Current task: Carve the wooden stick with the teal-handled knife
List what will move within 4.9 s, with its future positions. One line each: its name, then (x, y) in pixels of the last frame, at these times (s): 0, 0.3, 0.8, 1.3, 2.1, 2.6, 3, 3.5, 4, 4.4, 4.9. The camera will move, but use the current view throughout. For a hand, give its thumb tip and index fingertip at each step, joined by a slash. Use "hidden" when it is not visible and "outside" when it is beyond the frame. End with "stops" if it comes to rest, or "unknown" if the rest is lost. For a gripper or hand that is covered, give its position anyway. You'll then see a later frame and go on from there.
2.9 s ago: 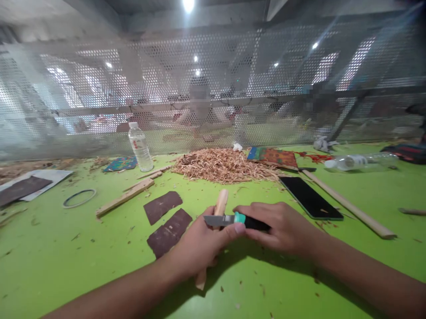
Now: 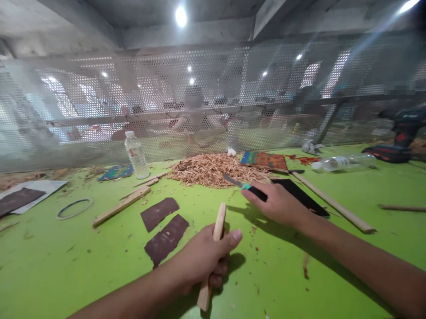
wooden stick being carved: (213, 255) (213, 254) (213, 253) (224, 267) (216, 253) (214, 247) (216, 256) (217, 255) (223, 263) (220, 258) (220, 258)
knife with teal and black handle: (250, 189) (241, 208) (242, 219) (252, 193) (242, 226) (239, 213) (255, 191) (241, 218) (251, 191) (248, 206) (245, 225)
left hand: (244, 229)/(225, 239) (247, 233)/(227, 239) (241, 236)/(228, 238) (248, 260)/(236, 257) (240, 246)/(231, 240) (227, 247)/(224, 232) (231, 254)/(228, 239) (230, 250)/(228, 237) (245, 265)/(236, 248) (238, 243)/(230, 238) (230, 253)/(228, 238)
right hand: (243, 193)/(251, 201) (242, 216)/(246, 218) (244, 224)/(250, 225) (250, 198)/(259, 207) (244, 229)/(252, 233) (242, 218)/(246, 222) (254, 194)/(263, 202) (243, 222)/(248, 226) (250, 196)/(258, 204) (244, 208)/(253, 216) (249, 229)/(250, 231)

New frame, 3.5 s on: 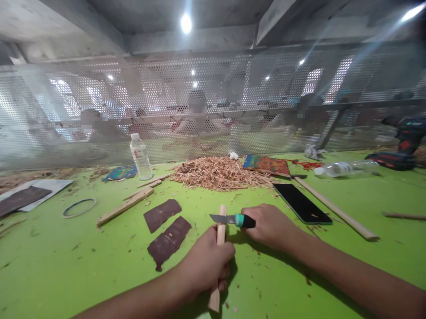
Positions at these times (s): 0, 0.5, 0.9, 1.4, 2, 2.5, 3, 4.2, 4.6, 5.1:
wooden stick being carved: (218, 257) (224, 265) (221, 260) (221, 260) (229, 269) (224, 260) (224, 261) (212, 258) (211, 256) (203, 249)
knife with teal and black handle: (243, 221) (253, 195) (250, 209) (246, 228) (256, 199) (254, 211) (246, 231) (250, 216) (236, 224) (223, 215)
left hand: (232, 252)/(230, 239) (247, 268)/(238, 251) (240, 246)/(232, 241) (232, 256)/(230, 241) (247, 258)/(238, 253) (239, 245)/(232, 236) (239, 260)/(232, 242) (239, 233)/(229, 226) (237, 229)/(223, 232) (224, 216)/(214, 228)
right hand: (245, 225)/(250, 229) (252, 199)/(260, 208) (246, 211)/(255, 220) (251, 232)/(252, 235) (256, 201)/(264, 210) (252, 215)/(258, 221) (249, 229)/(252, 230) (251, 222)/(255, 225) (239, 229)/(243, 230) (222, 218)/(228, 220)

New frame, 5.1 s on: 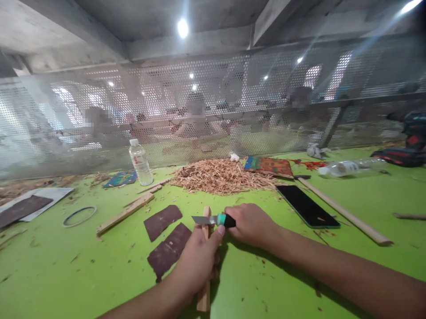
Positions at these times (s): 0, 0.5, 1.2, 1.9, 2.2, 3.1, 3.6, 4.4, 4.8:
wooden stick being carved: (205, 258) (204, 254) (205, 253) (200, 250) (204, 252) (204, 251) (204, 254) (203, 247) (204, 246)
knife with teal and black handle: (226, 221) (241, 197) (232, 223) (226, 222) (226, 218) (226, 206) (221, 214) (228, 227) (228, 229)
left hand: (227, 223)/(216, 235) (216, 225)/(217, 220) (230, 225)/(218, 224) (221, 220)/(213, 223) (223, 217)/(215, 224) (225, 218)/(217, 222) (224, 219)/(215, 225) (223, 218)/(214, 222) (225, 222)/(216, 219)
right hand: (225, 224)/(231, 225) (240, 201)/(248, 210) (235, 228)/(241, 232) (231, 222)/(234, 227) unknown

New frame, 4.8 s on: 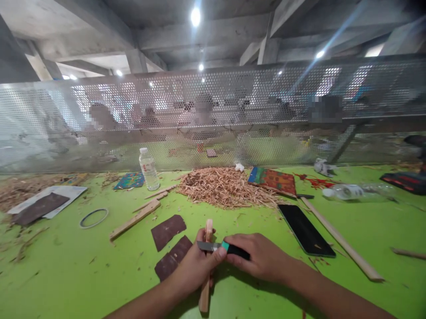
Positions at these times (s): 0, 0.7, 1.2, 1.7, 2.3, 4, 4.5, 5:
knife with teal and black handle: (229, 249) (230, 246) (230, 249) (229, 244) (231, 245) (232, 249) (229, 246) (233, 235)
left hand: (227, 247)/(219, 237) (224, 240)/(217, 244) (228, 247)/(218, 239) (222, 240)/(217, 240) (226, 245)/(218, 238) (229, 249)/(219, 243) (223, 240)/(213, 247) (219, 235)/(217, 238)
right hand: (225, 258)/(228, 256) (222, 253)/(231, 255) (225, 258)/(234, 260) (224, 249)/(229, 245) (226, 253)/(232, 251) (227, 258)/(234, 257) (224, 253)/(225, 246) (227, 242)/(231, 239)

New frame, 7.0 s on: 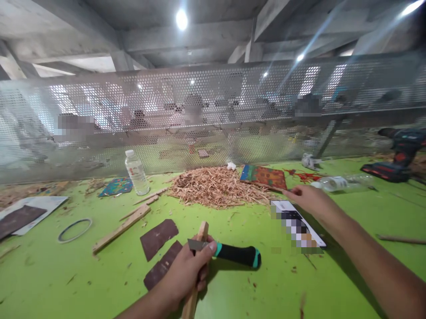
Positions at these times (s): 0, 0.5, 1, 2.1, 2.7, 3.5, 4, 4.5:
knife with teal and black handle: (226, 252) (226, 252) (225, 252) (225, 255) (222, 242) (225, 251) (222, 250) (229, 232)
left hand: (215, 241)/(213, 246) (216, 238)/(213, 246) (216, 240)/(214, 247) (224, 263)/(216, 243) (215, 238)/(210, 248) (219, 259)/(217, 248) (215, 255)/(217, 237) (217, 239)/(215, 244)
right hand: (282, 191)/(291, 199) (294, 208)/(301, 215) (289, 193)/(302, 202) (220, 267)/(220, 261) (216, 251)/(216, 241) (221, 264)/(226, 259) (220, 262)/(218, 251) (223, 237)/(224, 235)

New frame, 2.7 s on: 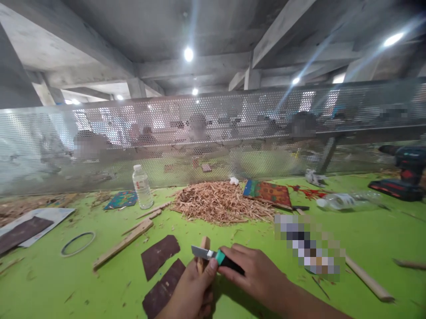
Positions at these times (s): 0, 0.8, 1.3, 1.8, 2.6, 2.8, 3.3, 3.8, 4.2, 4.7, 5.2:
wooden stick being carved: (200, 288) (202, 287) (201, 285) (203, 293) (205, 294) (202, 294) (204, 292) (204, 292) (203, 293) (204, 298) (205, 293)
knife with teal and black handle: (225, 261) (228, 271) (226, 270) (232, 249) (234, 271) (231, 270) (229, 256) (232, 269) (230, 270) (233, 252) (231, 268)
left hand: (218, 255)/(212, 267) (222, 278)/(220, 267) (217, 274)/(220, 255) (220, 256)/(217, 263) (227, 271)/(223, 266) (226, 270)/(218, 275) (221, 253)/(216, 266) (229, 269)/(219, 276) (228, 267)/(214, 278) (226, 261)/(217, 269) (227, 266)/(216, 276)
right hand: (219, 270)/(218, 260) (224, 285)/(230, 280) (223, 284)/(222, 271) (226, 256)/(227, 253) (228, 282)/(233, 282) (227, 283)/(227, 272) (224, 261)/(225, 258) (226, 281)/(229, 277) (227, 283)/(222, 261) (226, 261)/(226, 253) (226, 278)/(221, 265)

